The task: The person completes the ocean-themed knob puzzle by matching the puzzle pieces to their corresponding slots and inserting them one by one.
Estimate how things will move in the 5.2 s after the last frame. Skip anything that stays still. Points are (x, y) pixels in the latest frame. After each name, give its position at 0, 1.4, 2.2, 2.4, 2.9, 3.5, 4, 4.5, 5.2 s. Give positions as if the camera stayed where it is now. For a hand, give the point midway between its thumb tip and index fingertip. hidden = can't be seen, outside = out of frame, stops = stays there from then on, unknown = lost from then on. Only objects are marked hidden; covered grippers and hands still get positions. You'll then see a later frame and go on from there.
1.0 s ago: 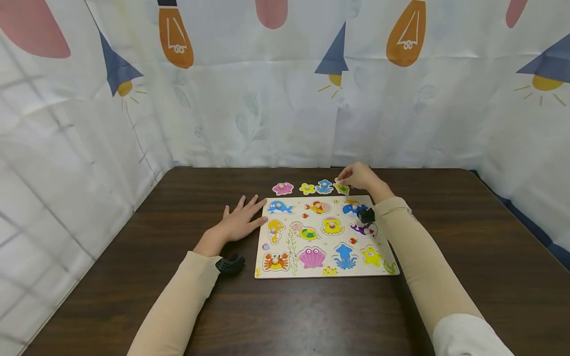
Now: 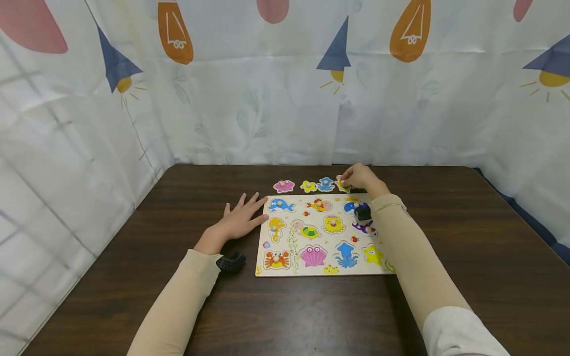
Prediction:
green turtle puzzle piece: (344, 185) (344, 184) (342, 186) (338, 190) (327, 202) (317, 219) (309, 230) stops
right hand: (334, 183) (336, 181) (333, 186) (329, 190) (320, 203) (308, 219) (299, 231) stops

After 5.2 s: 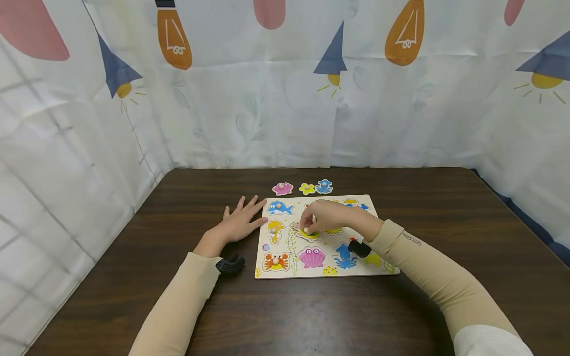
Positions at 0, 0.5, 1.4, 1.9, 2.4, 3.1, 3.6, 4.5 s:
right hand: (296, 236) (295, 235) (295, 235) (305, 210) (315, 183) stops

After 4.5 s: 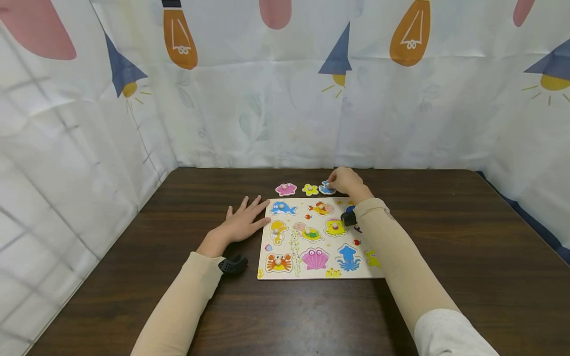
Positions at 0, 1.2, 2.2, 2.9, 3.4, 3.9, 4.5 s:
blue squid puzzle piece: (327, 188) (337, 196) (344, 223) (351, 251) (350, 258) stops
right hand: (320, 186) (330, 194) (338, 225) (344, 251) (342, 261) stops

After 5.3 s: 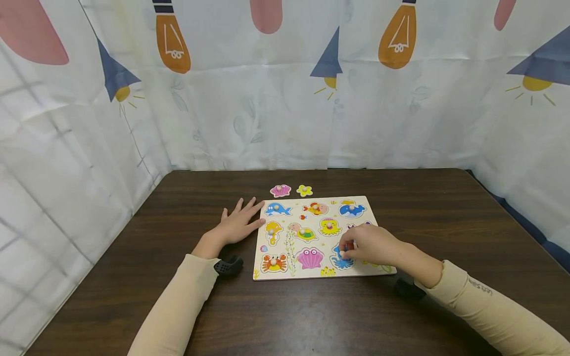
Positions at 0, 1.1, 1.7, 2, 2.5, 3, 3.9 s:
right hand: (334, 260) (330, 207) (307, 186) (301, 183) (295, 184) (295, 189) (300, 186)

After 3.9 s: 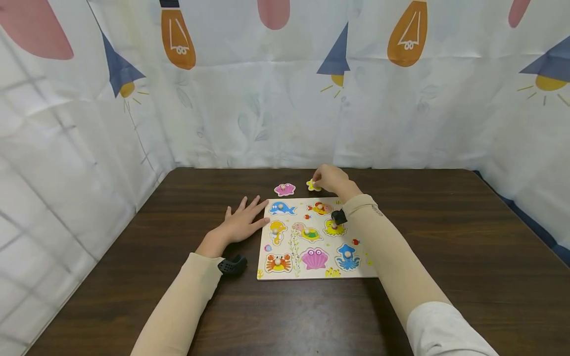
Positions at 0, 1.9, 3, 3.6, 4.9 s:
yellow starfish puzzle piece: (313, 185) (348, 208) (374, 249) (377, 257) (376, 258)
right hand: (305, 185) (340, 213) (366, 253) (369, 260) (368, 253)

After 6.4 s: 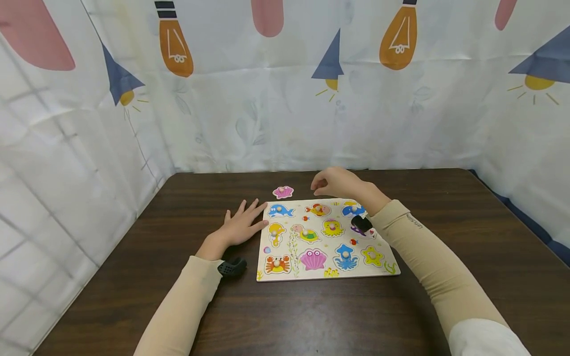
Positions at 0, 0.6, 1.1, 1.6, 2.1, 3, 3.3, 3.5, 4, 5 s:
pink seashell puzzle piece: (283, 192) (283, 192) (283, 192) (282, 192) (288, 193) (288, 194) (288, 194) (288, 194) (292, 188) (302, 207)
right hand: (306, 194) (284, 192) (277, 186) (272, 189) (278, 192) (278, 193) (278, 194) (277, 193) (281, 188) (291, 207)

